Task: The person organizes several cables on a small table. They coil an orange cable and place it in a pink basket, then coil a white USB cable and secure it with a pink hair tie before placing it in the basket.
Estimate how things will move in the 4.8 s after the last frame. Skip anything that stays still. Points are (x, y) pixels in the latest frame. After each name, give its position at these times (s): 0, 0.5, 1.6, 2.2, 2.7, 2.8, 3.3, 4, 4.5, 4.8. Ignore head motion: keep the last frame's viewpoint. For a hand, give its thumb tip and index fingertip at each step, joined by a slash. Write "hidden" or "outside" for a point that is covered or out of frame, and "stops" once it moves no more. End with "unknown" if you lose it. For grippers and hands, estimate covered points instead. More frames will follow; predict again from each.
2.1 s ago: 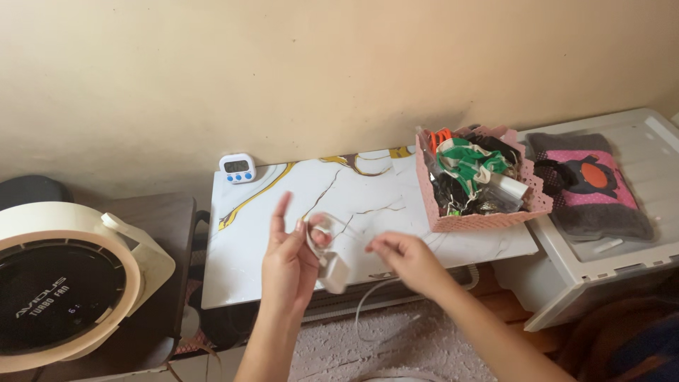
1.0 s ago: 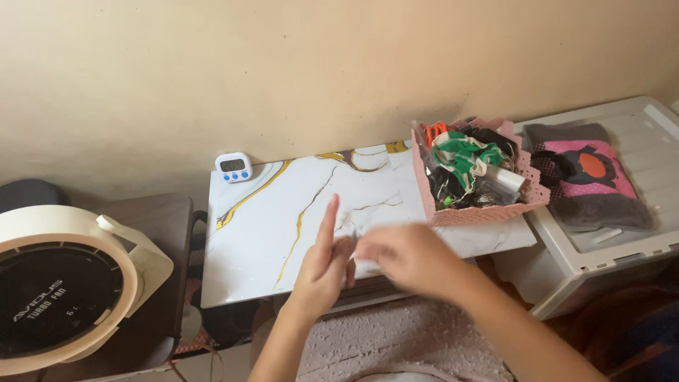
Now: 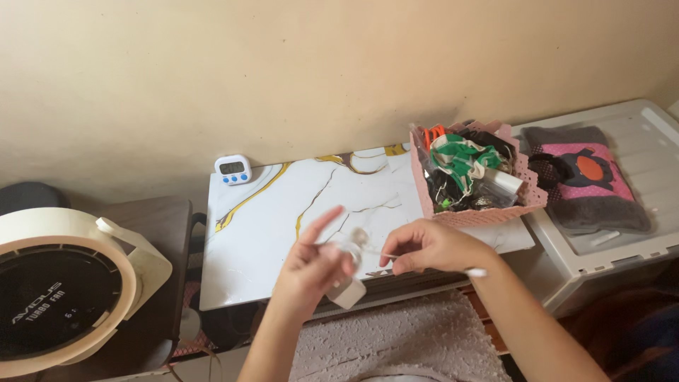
white USB cable with charger plug: (346, 268) (334, 238) (360, 259) (363, 264) (359, 265) (356, 264) (342, 259) (339, 259) (328, 260) (345, 272)
left hand: (338, 256)/(340, 213) (340, 243)/(300, 200) (344, 238)/(342, 223) (340, 236)/(350, 234) (335, 236)/(345, 235) (332, 235)/(340, 235) (321, 229)/(331, 229) (319, 229)/(329, 229) (307, 230)/(317, 231) (328, 245)/(341, 239)
right hand: (394, 272)/(386, 266) (371, 296)/(362, 284) (378, 246)/(369, 212) (387, 254)/(376, 235) (397, 248)/(384, 231) (398, 250)/(387, 233) (412, 236)/(402, 216) (395, 240)/(376, 222) (394, 244)/(383, 248) (391, 251)/(380, 236)

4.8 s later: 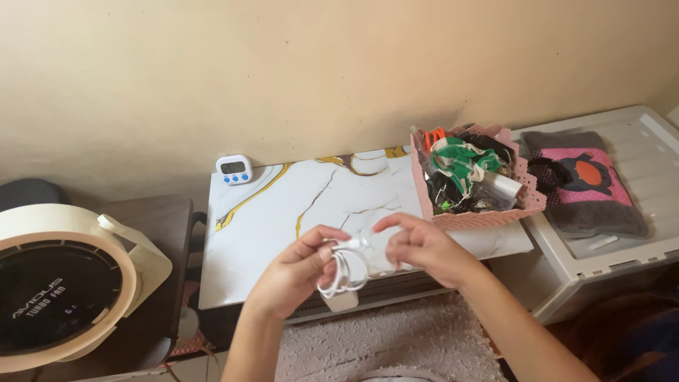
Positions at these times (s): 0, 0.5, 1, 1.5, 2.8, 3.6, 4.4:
white USB cable with charger plug: (344, 272) (340, 242) (355, 243) (358, 253) (358, 264) (368, 264) (361, 242)
left hand: (326, 245)/(340, 238) (323, 232)/(315, 214) (345, 243)/(350, 233) (342, 237)/(352, 222) (352, 241)/(364, 236) (367, 247)/(354, 236) (350, 230)/(350, 230)
right hand: (389, 251)/(378, 236) (386, 261)/(397, 262) (361, 269)/(361, 260) (409, 227)/(411, 238) (428, 192)/(417, 204) (376, 188)/(378, 206) (359, 248)/(369, 208)

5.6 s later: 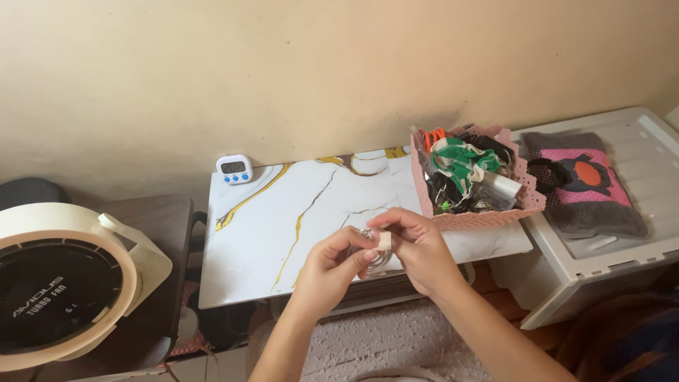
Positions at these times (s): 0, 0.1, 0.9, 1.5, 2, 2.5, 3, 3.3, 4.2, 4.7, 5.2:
white USB cable with charger plug: (375, 250) (376, 252) (363, 257) (370, 258) (376, 260) (377, 259) (382, 276) (367, 255) (384, 266) (366, 249) (364, 255)
left hand: (373, 251)/(374, 251) (370, 256)/(374, 254) (362, 250)/(357, 232) (371, 252)/(369, 235) (369, 259)/(373, 245) (368, 259)/(376, 249) (370, 268)/(383, 257) (362, 250)/(366, 236) (372, 256)/(373, 242) (359, 239)/(360, 233) (358, 242)/(365, 234)
right hand: (378, 238)/(374, 228) (380, 241)/(375, 234) (380, 255)/(381, 250) (387, 250)/(387, 246) (391, 256)/(375, 228) (390, 242)/(384, 203) (410, 225)/(387, 218) (397, 252)/(372, 240) (389, 219)/(379, 211) (383, 255)/(380, 245) (380, 254)/(372, 246)

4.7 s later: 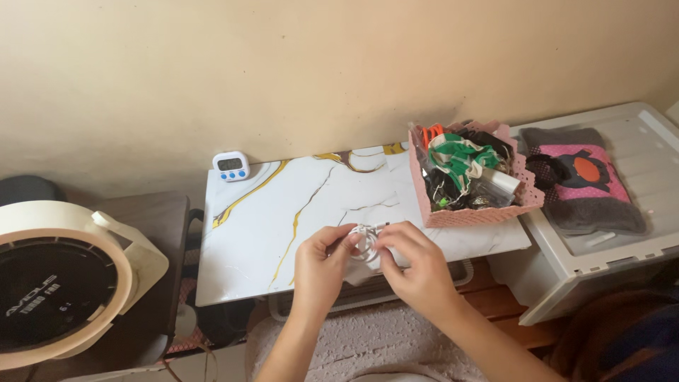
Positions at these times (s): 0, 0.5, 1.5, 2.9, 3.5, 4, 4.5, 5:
white USB cable with charger plug: (364, 247) (363, 253) (370, 253) (376, 253) (370, 249) (366, 251) (365, 266) (378, 255)
left hand: (357, 237)/(358, 231) (356, 241)/(363, 232) (362, 248)/(365, 223) (375, 256)/(373, 247) (361, 240)/(361, 233) (358, 238)/(354, 233) (367, 253)/(362, 255) (378, 249)/(372, 236)
right hand: (381, 253)/(378, 244) (378, 252)/(370, 244) (377, 241)/(372, 226) (382, 243)/(378, 247) (380, 243)/(375, 225) (371, 257)/(376, 238) (391, 274)/(383, 269) (383, 245)/(391, 232)

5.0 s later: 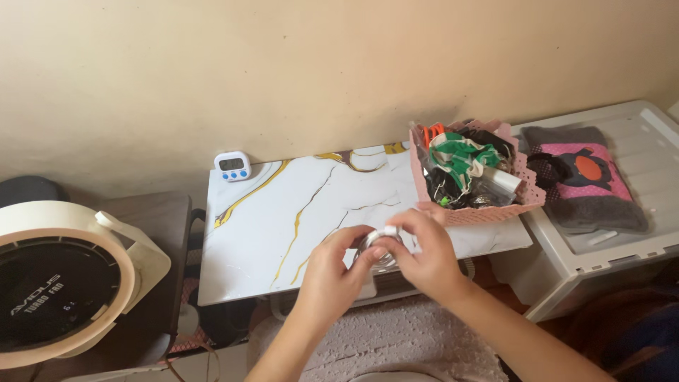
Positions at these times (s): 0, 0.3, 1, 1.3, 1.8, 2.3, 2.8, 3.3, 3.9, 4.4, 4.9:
white USB cable with charger plug: (376, 253) (370, 248) (358, 243) (361, 248) (390, 252) (389, 256) (369, 246) (380, 251) (368, 249) (342, 218) (341, 216)
left hand: (375, 247)/(369, 234) (361, 243)/(364, 240) (351, 235)/(353, 230) (350, 242)/(353, 232) (367, 265)/(377, 247) (370, 266)/(378, 239) (362, 242)/(365, 234) (368, 247)/(369, 224) (363, 236)/(362, 220) (314, 214)/(303, 199) (312, 234)/(306, 219)
right hand: (381, 243)/(389, 230) (377, 243)/(379, 230) (375, 265)/(369, 260) (379, 251)/(372, 246) (386, 227)/(382, 228) (384, 242)/(379, 242) (377, 252)/(372, 218) (379, 249)/(373, 218) (374, 238)/(371, 202) (369, 247)/(363, 229) (416, 211)/(405, 204)

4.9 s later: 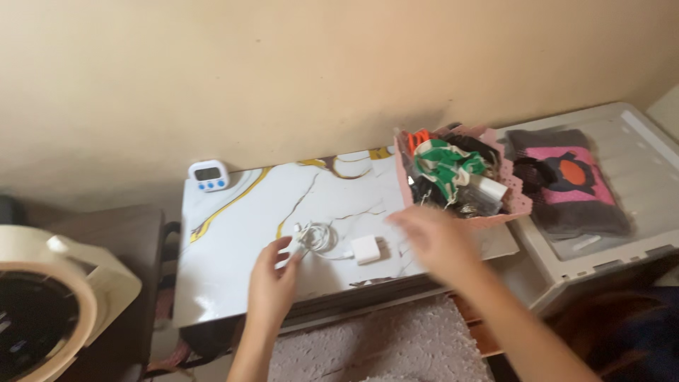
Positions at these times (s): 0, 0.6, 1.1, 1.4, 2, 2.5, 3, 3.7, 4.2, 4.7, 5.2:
white USB cable with charger plug: (331, 241) (331, 241) (331, 241) (331, 241) (331, 241) (331, 241) (331, 241) (326, 239) (356, 237) (360, 258) (358, 264)
small pink hair tie: hidden hidden hidden hidden hidden (418, 216) (361, 261) (383, 256) (399, 254) (375, 248) (367, 257)
left hand: (297, 252)/(290, 236) (392, 240)/(396, 233) (419, 212)/(417, 215) (419, 211)/(417, 215) (417, 208)/(418, 209) (406, 221)/(403, 211) (348, 265)/(344, 260) (358, 270)/(359, 247) (367, 242)/(357, 228) (349, 252)/(335, 240) (365, 263)/(336, 235)
right hand: (406, 229)/(394, 220) (424, 213)/(432, 209) (438, 187)/(448, 187) (442, 187)/(449, 185) (445, 189)/(451, 187) (448, 219)/(446, 202) (384, 251)/(383, 249) (386, 257)/(374, 245) (402, 258)/(401, 244) (381, 253)/(376, 243) (374, 259)/(380, 241)

